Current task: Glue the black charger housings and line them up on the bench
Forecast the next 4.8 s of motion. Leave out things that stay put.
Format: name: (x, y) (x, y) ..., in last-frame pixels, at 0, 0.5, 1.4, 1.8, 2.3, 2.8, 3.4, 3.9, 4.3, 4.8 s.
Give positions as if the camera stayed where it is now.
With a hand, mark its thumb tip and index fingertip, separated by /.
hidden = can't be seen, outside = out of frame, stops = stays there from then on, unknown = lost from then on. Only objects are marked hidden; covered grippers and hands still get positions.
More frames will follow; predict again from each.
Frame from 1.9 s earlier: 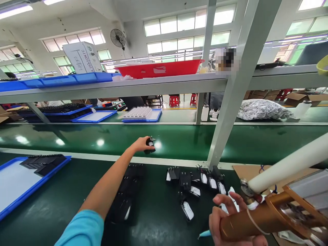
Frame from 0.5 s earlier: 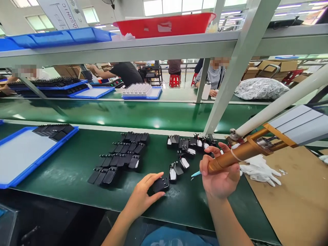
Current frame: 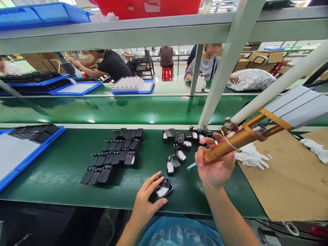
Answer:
gold glue dispenser with blue tip: (243, 136) (243, 148) (240, 146) (239, 147) (246, 142) stops
black charger housing: (163, 189) (169, 186) (175, 182) (177, 183) (163, 190) (164, 188) (168, 190) (152, 169) (149, 169) (149, 169)
left hand: (165, 192)/(164, 179) (173, 188)/(169, 176) (179, 183)/(176, 174) (183, 183)/(178, 171) (165, 193)/(166, 182) (167, 187)/(169, 181) (171, 191)/(173, 181) (155, 168)/(155, 158) (174, 166)/(173, 151) (171, 168)/(168, 158)
right hand: (234, 150)/(214, 135) (232, 165)/(206, 146) (228, 164)/(202, 147) (228, 166)/(202, 152) (241, 160)/(214, 140) (237, 155)/(216, 138) (237, 155)/(217, 138) (238, 153)/(218, 138) stops

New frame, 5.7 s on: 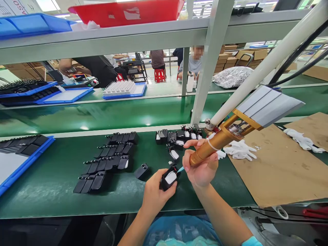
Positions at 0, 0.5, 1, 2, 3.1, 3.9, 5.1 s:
gold glue dispenser with blue tip: (223, 137) (220, 136) (217, 138) (225, 135) (230, 135) (228, 136) (227, 137)
black charger housing: (142, 172) (142, 172) (142, 172) (142, 172) hidden (118, 190) (103, 181)
black charger housing: (170, 178) (171, 175) (173, 177) (171, 175) (157, 176) (135, 187) (117, 176)
left hand: (172, 181)/(170, 173) (173, 179)/(171, 170) (176, 180)/(174, 167) (173, 175)/(176, 160) (159, 178)/(160, 171) (111, 181)/(123, 173) (125, 175)/(120, 168)
right hand: (216, 152)/(198, 146) (213, 151)/(195, 138) (211, 156)/(190, 144) (223, 150)/(204, 138) (225, 150)/(207, 137) stops

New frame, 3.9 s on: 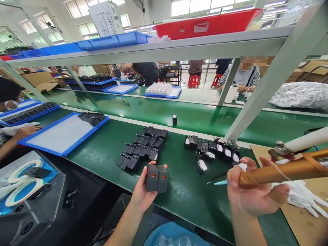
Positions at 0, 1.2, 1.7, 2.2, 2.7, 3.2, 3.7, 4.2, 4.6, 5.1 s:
gold glue dispenser with blue tip: (297, 169) (294, 170) (296, 172) (301, 176) (301, 169) (302, 168) (301, 169) (302, 171) (294, 174) (297, 175)
black charger housing: (152, 177) (138, 163) stops
black charger housing: (162, 180) (147, 164) stops
black charger housing: (175, 120) (175, 120) (175, 120) (164, 106) (174, 139) (188, 185) (190, 186) (190, 186) (192, 187) (194, 190)
left hand: (146, 166)/(155, 163) (153, 166)/(150, 157) (157, 109)/(153, 106) (163, 111)/(162, 109) (184, 175)/(187, 170) (179, 191)/(190, 172) (192, 197)/(197, 170) (191, 193)/(193, 180) (196, 193)/(194, 183) (198, 196)/(196, 185)
right hand: (290, 185)/(261, 158) (286, 185)/(259, 158) (291, 186)/(258, 159) (286, 182)/(254, 160) (283, 183)/(261, 158) (282, 183)/(260, 158) (283, 183)/(261, 159) (283, 184)/(260, 159) (277, 189)/(245, 160) (278, 191)/(245, 173)

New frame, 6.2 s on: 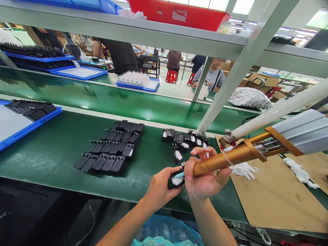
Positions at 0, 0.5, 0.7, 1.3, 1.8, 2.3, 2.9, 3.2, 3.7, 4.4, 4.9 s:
gold glue dispenser with blue tip: (241, 152) (246, 153) (248, 156) stops
black charger housing: (177, 179) (171, 174) (171, 174) (169, 171) (169, 171) (169, 171) (170, 174) (174, 170) (172, 169) (174, 172) (173, 174)
left hand: (179, 185)/(180, 171) (164, 178)/(169, 162) (177, 183)/(167, 162) (167, 178)/(168, 163) (166, 177)/(170, 163) (165, 178)/(170, 167) (174, 181)/(173, 159) (178, 172)/(181, 170) (171, 171)/(178, 167) (176, 174)/(181, 168) (177, 173)/(178, 169)
right hand: (230, 168)/(207, 152) (240, 167)/(217, 148) (242, 168)/(219, 149) (243, 165)/(223, 148) (246, 166)/(224, 148) (244, 165)/(224, 148) (243, 165)/(225, 148) (242, 164)/(224, 147) (242, 164)/(224, 147) (242, 164)/(225, 148) (243, 165)/(227, 147)

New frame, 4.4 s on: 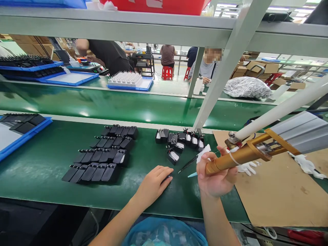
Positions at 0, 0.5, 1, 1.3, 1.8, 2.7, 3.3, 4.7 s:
gold glue dispenser with blue tip: (244, 154) (244, 154) (244, 154) (246, 154) (241, 154) (241, 153) (238, 152) (230, 154)
black charger housing: (167, 176) (167, 178) (160, 181) (151, 179) (112, 171) (114, 174) stops
black charger housing: (158, 136) (158, 136) (158, 136) (158, 136) (158, 136) (154, 150) (158, 182) (162, 182)
left hand: (170, 177)/(176, 171) (171, 177)/(172, 172) (157, 166)/(165, 166) (153, 176)/(153, 165) (122, 171)/(124, 160) (150, 155)/(156, 145) (163, 190)/(163, 167) (167, 186)/(165, 175)
right hand: (237, 166)/(218, 148) (237, 167)/(220, 147) (238, 166)/(221, 146) (238, 167)/(221, 147) (237, 167)/(219, 145) (235, 165)/(219, 147) (230, 164)/(215, 147) (221, 169)/(201, 147)

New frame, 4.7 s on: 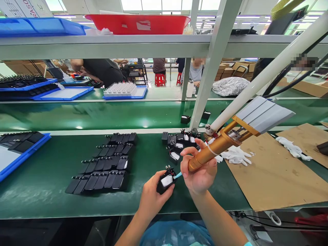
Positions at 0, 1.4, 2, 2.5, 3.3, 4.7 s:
black charger housing: (166, 181) (166, 176) (171, 178) (160, 175) hidden hidden
black charger housing: (206, 115) (206, 115) (206, 115) (206, 115) (206, 115) (167, 121)
left hand: (171, 184)/(168, 174) (168, 173)/(171, 165) (172, 180)/(172, 172) (156, 165)/(159, 162) (143, 140)/(139, 136) (159, 130)/(161, 125)
right hand: (215, 157)/(197, 142) (219, 152)/(202, 139) (222, 153)/(206, 140) (222, 153)/(206, 140) (222, 152)/(205, 140) (225, 155)/(205, 143)

